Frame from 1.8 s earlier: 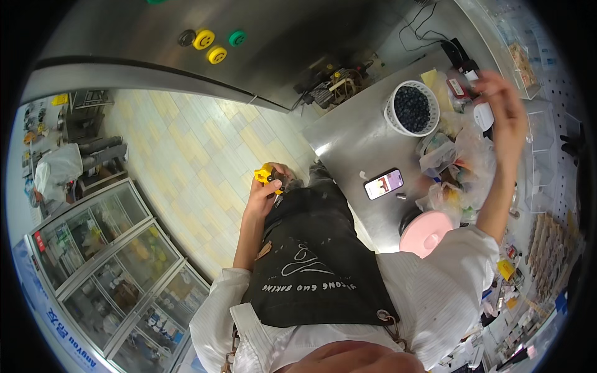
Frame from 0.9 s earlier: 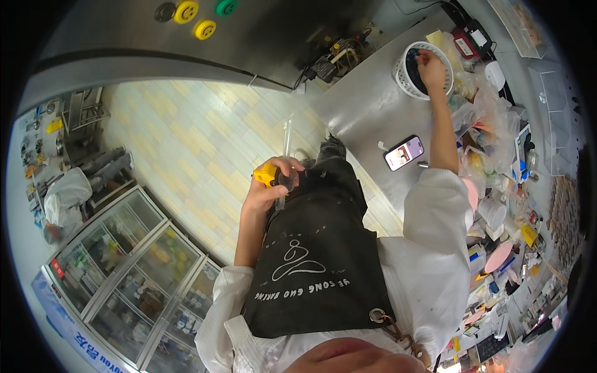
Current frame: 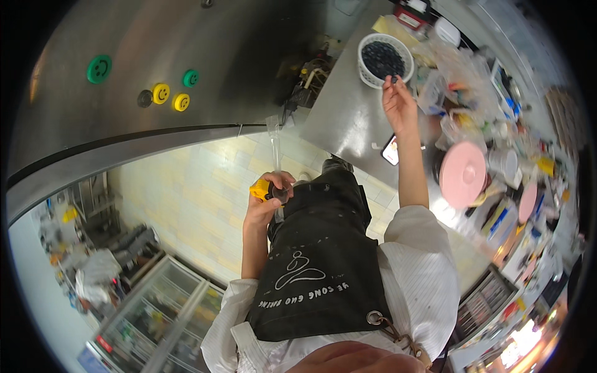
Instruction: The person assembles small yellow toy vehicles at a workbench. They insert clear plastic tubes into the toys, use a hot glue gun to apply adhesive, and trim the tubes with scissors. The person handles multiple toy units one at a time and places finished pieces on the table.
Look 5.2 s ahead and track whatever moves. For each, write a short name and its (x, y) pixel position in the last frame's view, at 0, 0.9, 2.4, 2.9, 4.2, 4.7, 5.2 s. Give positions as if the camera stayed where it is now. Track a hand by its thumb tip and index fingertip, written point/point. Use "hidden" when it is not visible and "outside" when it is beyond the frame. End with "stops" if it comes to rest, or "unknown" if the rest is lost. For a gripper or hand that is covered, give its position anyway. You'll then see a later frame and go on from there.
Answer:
yellow toy construction vehicle: (264, 190) (327, 282) (457, 316) (468, 318) (467, 337) (463, 335) (462, 334)
clear plastic tube: (277, 163) (345, 285) (453, 316) (466, 317) (465, 339) stops
clear plastic tube wrapper: (275, 154) (349, 286) (454, 316) (467, 316) (464, 340) stops
left hand: (279, 204)/(279, 185) (318, 295)/(328, 286) (449, 319)/(453, 317) (461, 320)/(465, 318) (460, 341)/(464, 340) (458, 337)/(461, 338) (458, 334)/(461, 337)
right hand: (398, 86)/(395, 76) (367, 284)/(364, 280) (432, 314)/(434, 311) (450, 332)/(451, 329) (466, 354)/(469, 353) (458, 345)/(458, 344) (457, 344)/(457, 343)

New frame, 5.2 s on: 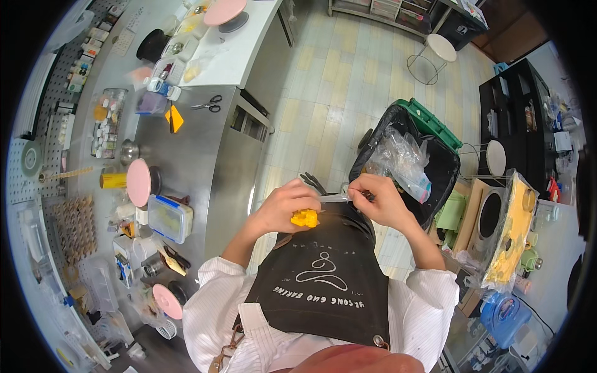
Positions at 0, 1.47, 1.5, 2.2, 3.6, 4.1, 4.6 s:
yellow toy construction vehicle: (305, 218) (311, 205) (311, 205) (307, 199) (299, 200) (302, 198) (327, 190)
clear plastic tube: (328, 199) (347, 178) (348, 177) (362, 177) (351, 167) (357, 171) (440, 214)
clear plastic tube wrapper: (333, 198) (351, 174) (351, 174) (362, 177) (351, 167) (357, 171) (380, 185)
left hand: (313, 222)/(317, 210) (326, 226)/(327, 211) (325, 228)/(326, 213) (323, 199)/(326, 190) (311, 192)/(312, 198) (312, 189)/(312, 196) (341, 183)/(336, 192)
right hand: (354, 192)/(353, 194) (373, 149)/(366, 151) (375, 148)/(368, 150) (406, 141)/(392, 144) (396, 145)/(390, 142) (399, 159)/(399, 160) (465, 225)/(461, 223)

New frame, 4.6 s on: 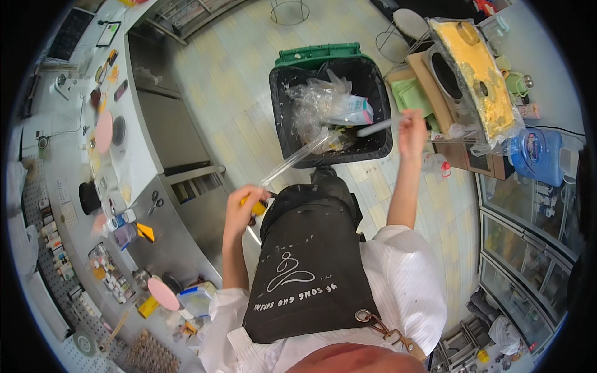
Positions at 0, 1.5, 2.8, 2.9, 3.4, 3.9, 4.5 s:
yellow toy construction vehicle: (254, 205) (163, 154) outside outside outside outside outside
clear plastic tube: (383, 125) (95, 105) outside outside outside outside outside
left hand: (258, 191)/(264, 199) (168, 146)/(169, 144) outside outside outside outside outside
right hand: (417, 113)/(411, 114) (79, 173)/(76, 168) outside outside outside outside outside

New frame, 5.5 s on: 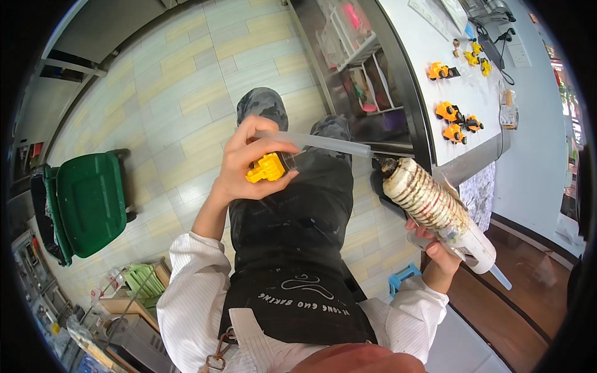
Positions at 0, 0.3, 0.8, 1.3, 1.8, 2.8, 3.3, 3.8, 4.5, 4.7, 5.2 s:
yellow toy construction vehicle: (270, 168) (270, 171) (265, 174) (265, 175) (266, 174) (291, 140) (287, 127) (318, 145) (292, 160) (280, 150) (301, 154)
clear plastic tube: (314, 142) (318, 146) (314, 145) (313, 147) (315, 145) (327, 105) (319, 88) (360, 114) (431, 157) (419, 180) (431, 171)
white hot glue gun: (438, 214) (440, 215) (445, 212) (446, 216) (444, 215) (495, 224) (475, 219) (478, 212) stops
left hand: (290, 170)/(293, 151) (291, 171)/(294, 151) (281, 158)/(280, 146) (280, 157)/(279, 145) (282, 155)/(282, 144) (311, 144)/(313, 123) (310, 140)/(311, 119) (341, 166)/(344, 143) (319, 183)/(326, 160) (307, 171)/(315, 149) (321, 181)/(313, 138)
right hand: (424, 250)/(428, 212) (430, 247)/(429, 217) (427, 246)/(441, 215) (428, 245)/(442, 215) (431, 243)/(440, 218) (484, 234)/(487, 216) (479, 221)/(476, 217) (474, 224)/(481, 218) (439, 147)/(442, 128) (424, 176)/(429, 158) (445, 178)/(417, 163)

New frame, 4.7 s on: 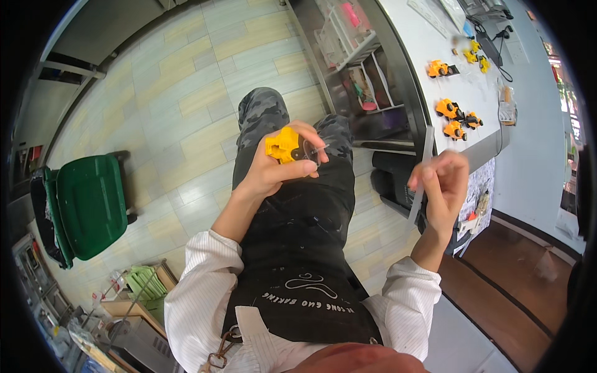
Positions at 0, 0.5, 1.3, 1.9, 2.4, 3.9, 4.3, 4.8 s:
yellow toy construction vehicle: (285, 146) (307, 150) (312, 157) (317, 163) (316, 164) (320, 162) stops
clear plastic tube: (423, 175) (435, 166) (424, 178) (428, 177) (424, 178) (412, 181) (410, 182) (409, 177)
left hand: (313, 168)/(320, 146) (326, 178)/(318, 135) (331, 190)/(323, 139) (338, 196)/(331, 144) (338, 195)/(330, 144) (336, 196)/(335, 147) (335, 192)/(337, 147) (335, 186)/(335, 147)
right hand: (428, 172)/(432, 154) (449, 173)/(420, 158) (405, 183)/(412, 169) (403, 182)/(428, 165) (396, 183)/(423, 165) (361, 187)/(379, 170) (353, 185)/(372, 168) (363, 181)/(380, 166)

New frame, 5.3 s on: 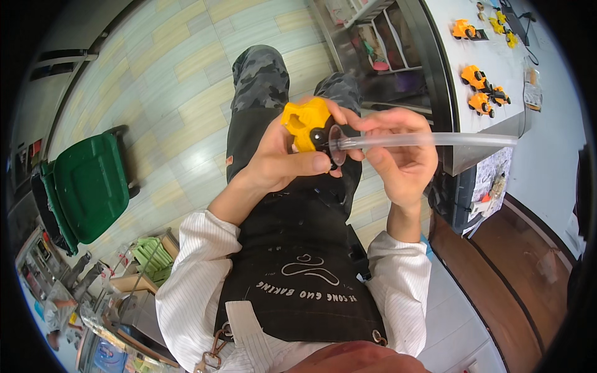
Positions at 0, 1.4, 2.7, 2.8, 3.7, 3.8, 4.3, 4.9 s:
yellow toy construction vehicle: (310, 125) (255, 124) (234, 153) (237, 147) hidden hidden hidden hidden
clear plastic tube: (431, 139) (359, 50) (335, 58) (340, 58) hidden hidden hidden hidden
left hand: (327, 160)/(342, 110) (276, 153)/(273, 116) (276, 172)/(257, 132) (276, 170)/(257, 128) unknown
right hand: (365, 158)/(384, 116) (344, 156)/(343, 139) (345, 156)/(344, 141) (345, 156)/(344, 141) (227, 17)/(228, 6) outside unknown

